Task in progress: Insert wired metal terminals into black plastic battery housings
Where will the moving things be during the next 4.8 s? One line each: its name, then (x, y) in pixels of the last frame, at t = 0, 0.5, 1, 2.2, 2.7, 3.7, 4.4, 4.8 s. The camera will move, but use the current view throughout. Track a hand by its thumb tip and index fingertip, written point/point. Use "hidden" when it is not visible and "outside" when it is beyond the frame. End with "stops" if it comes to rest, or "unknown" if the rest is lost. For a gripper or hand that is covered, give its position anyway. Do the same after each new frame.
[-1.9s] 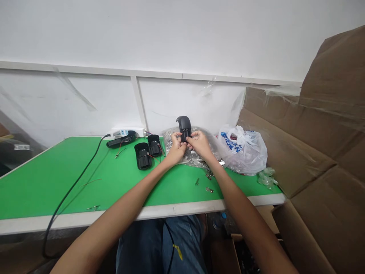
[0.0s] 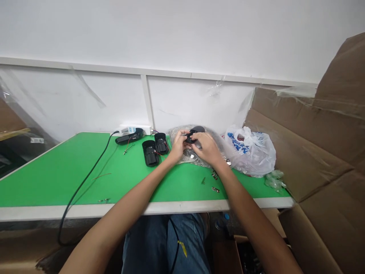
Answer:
black plastic battery housing: (194, 134) (195, 135) (195, 134) (184, 125) (183, 155) stops
left hand: (188, 136)/(187, 133) (191, 135)/(189, 133) (191, 137)/(189, 133) (170, 122)/(173, 122) (190, 136)/(192, 140) (192, 141)/(190, 144) (191, 141)/(190, 146) unknown
right hand: (193, 144)/(190, 141) (191, 144)/(189, 142) (191, 144)/(188, 141) (193, 140)/(203, 125) (193, 146)/(192, 142) (194, 150)/(189, 147) stops

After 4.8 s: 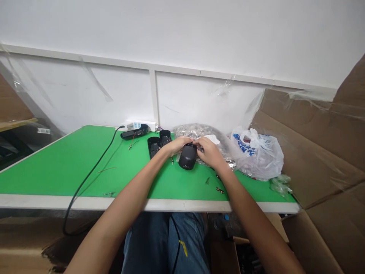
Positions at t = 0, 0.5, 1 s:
black plastic battery housing: (188, 155) (200, 140) (210, 127)
right hand: (198, 149)/(192, 147) (198, 144)/(198, 134) (220, 125)/(218, 125)

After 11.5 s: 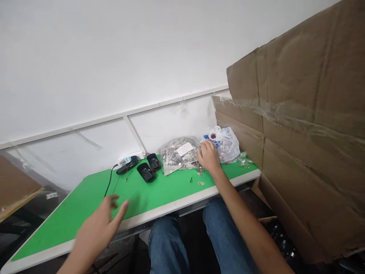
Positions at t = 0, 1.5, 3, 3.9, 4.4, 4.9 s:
black plastic battery housing: (146, 172) (163, 143) hidden (164, 146) stops
small metal terminal: hidden (206, 162) (177, 149) (175, 149) stops
left hand: (128, 203)/(118, 202) (167, 140)/(170, 142) unknown
right hand: (199, 149)/(199, 147) (202, 156)/(201, 156) (175, 146)/(179, 148) (175, 150)/(177, 149) stops

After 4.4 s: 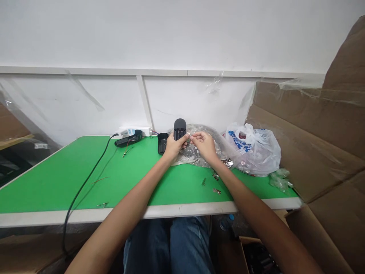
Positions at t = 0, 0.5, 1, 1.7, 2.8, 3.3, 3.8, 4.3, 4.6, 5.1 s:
small metal terminal: (189, 135) (189, 138) (192, 138) (183, 147) (195, 138) hidden hidden hidden hidden hidden
left hand: (192, 134)/(183, 135) (190, 135)/(184, 135) (193, 140)/(186, 138) (183, 131)/(182, 134) (193, 142)/(186, 129) (198, 145)/(190, 130) (197, 144)/(189, 132) (197, 145)/(192, 131) (198, 146)/(193, 131) (196, 142)/(191, 132)
right hand: (189, 136)/(192, 137) (190, 138)/(191, 137) (192, 136)/(195, 136) (182, 147)/(190, 149) (195, 133)/(199, 143) stops

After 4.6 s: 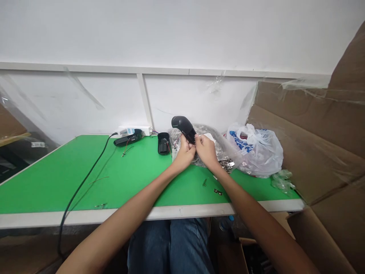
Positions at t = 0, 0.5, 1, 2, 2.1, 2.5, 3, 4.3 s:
black plastic battery housing: (185, 129) (185, 127) (185, 127) (184, 131) (185, 133) (186, 134) (186, 134) (177, 136)
left hand: (199, 146)/(194, 130) (197, 142)/(192, 131) (198, 143)/(192, 133) (191, 141)/(188, 136) (190, 141)/(189, 137) (186, 143)/(186, 141) (189, 143)/(189, 140) unknown
right hand: (196, 134)/(197, 145) (195, 134)/(199, 145) (193, 140)/(195, 144) (194, 143)/(193, 138) (194, 146)/(192, 139) (192, 148)/(190, 144) (190, 148)/(188, 144) (195, 144)/(195, 139)

